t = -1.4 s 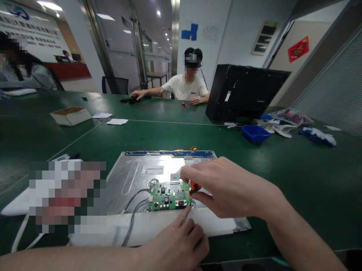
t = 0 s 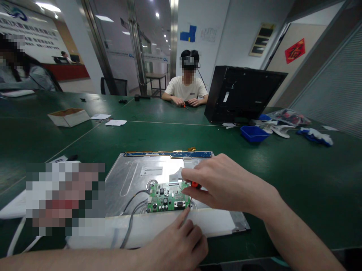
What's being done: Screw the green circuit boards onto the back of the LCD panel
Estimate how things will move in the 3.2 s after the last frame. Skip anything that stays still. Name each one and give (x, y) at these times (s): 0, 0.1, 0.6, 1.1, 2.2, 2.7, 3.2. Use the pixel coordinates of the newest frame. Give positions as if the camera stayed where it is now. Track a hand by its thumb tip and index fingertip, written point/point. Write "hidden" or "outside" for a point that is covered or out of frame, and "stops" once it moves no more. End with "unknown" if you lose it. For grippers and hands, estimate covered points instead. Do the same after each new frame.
right hand: (189, 188)/(194, 186) (195, 190)/(193, 188) (194, 190)/(192, 190) (193, 189)/(193, 188) (190, 194)/(196, 185) (190, 189)/(197, 181) (190, 197)/(194, 193)

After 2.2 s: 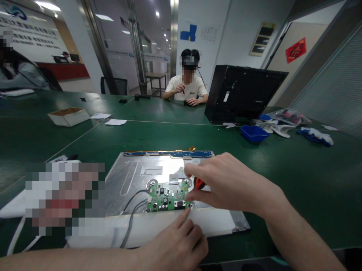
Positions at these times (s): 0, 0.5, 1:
orange and black screwdriver: (197, 184) (198, 182) (194, 191)
right hand: (191, 194)/(197, 184) (190, 188)/(197, 181) (190, 197)/(194, 193)

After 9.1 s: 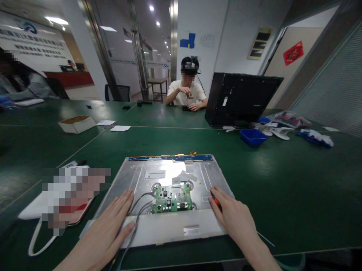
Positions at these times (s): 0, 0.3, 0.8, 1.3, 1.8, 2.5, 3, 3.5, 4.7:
orange and black screwdriver: (218, 203) (228, 200) (235, 186) (258, 182) (273, 172) (263, 175) (269, 174) (271, 172) (300, 183)
silver LCD panel: (169, 194) (178, 192) (213, 190) (234, 187) (249, 184) (254, 180) (268, 179) (273, 177) (282, 174)
green circuit board with gray cables: (173, 199) (184, 196) (218, 193) (241, 190) (256, 187) (257, 183) (271, 182) (276, 181) (285, 176)
left hand: (133, 223)/(134, 195) (145, 221)/(147, 193) (183, 226)/(187, 195) (216, 223)/(213, 193) (241, 219)/(230, 189) (229, 220)/(217, 183) (248, 223)/(234, 183) (254, 217)/(241, 182) (258, 199)/(247, 173)
right hand: (212, 199)/(211, 189) (223, 196)/(221, 188) (228, 182)/(228, 179) (252, 181)/(250, 177) (267, 170)/(269, 173) (253, 175)/(254, 174) (260, 174)/(262, 175) (267, 172)/(266, 172) (287, 183)/(285, 183)

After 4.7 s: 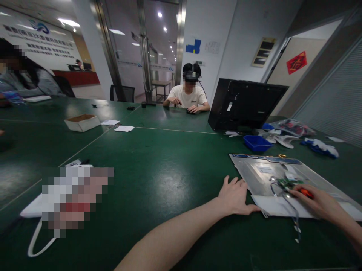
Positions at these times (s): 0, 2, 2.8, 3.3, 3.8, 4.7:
orange and black screwdriver: (307, 193) hidden (152, 244) (206, 217) (216, 198) (176, 184)
silver LCD panel: (289, 184) hidden (220, 201) (190, 208) (175, 206) (172, 202)
green circuit board with gray cables: (292, 186) hidden (227, 207) (196, 214) (180, 211) (172, 206)
left hand: (264, 209)/(253, 181) (248, 218)/(239, 201) (190, 177)/(192, 169) (164, 186)/(167, 174) (151, 183)/(157, 173) (147, 195)/(155, 194)

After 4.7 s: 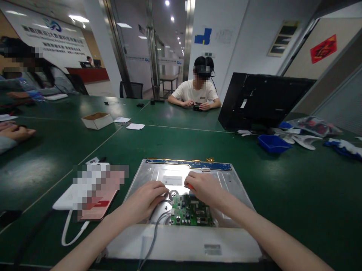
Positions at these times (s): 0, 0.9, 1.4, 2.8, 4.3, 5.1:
orange and black screwdriver: (191, 187) (165, 207) (176, 181) (218, 194) (236, 204) (249, 195)
green circuit board with gray cables: (192, 210) (192, 210) (192, 210) (190, 192) (193, 209) (193, 209)
left hand: (163, 196)/(171, 196) (160, 181)/(165, 184) (167, 180)/(170, 182) (171, 193)/(172, 197) (173, 221)/(179, 194) (173, 221)/(179, 194)
right hand: (191, 184)/(188, 186) (167, 206)/(165, 207) (175, 182)/(173, 183) (203, 195)/(208, 203) (221, 206)/(211, 189) (231, 189)/(220, 181)

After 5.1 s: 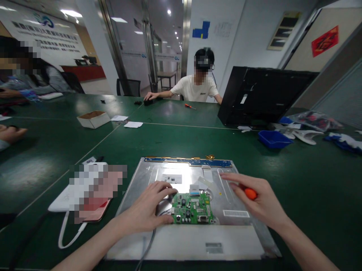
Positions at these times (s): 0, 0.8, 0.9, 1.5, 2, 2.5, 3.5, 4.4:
orange and black screwdriver: (250, 193) (230, 186) (231, 185) (231, 179) (230, 183) stops
silver LCD panel: (187, 202) (187, 202) (188, 201) (192, 194) stops
green circuit board with gray cables: (192, 208) (192, 208) (192, 206) (197, 199) stops
left hand: (172, 221)/(178, 193) (175, 213)/(178, 191) (176, 212)/(179, 190) (177, 175)/(180, 178) (178, 171)/(179, 172) (178, 176)/(180, 175) (178, 176)/(176, 176) (181, 179)/(179, 181)
right hand: (232, 188)/(220, 179) (231, 167)/(228, 176) (231, 167)/(228, 176) (233, 162)/(230, 170) (232, 165)/(228, 174) (233, 168)/(230, 177) (232, 167)/(230, 176) (231, 165)/(228, 174)

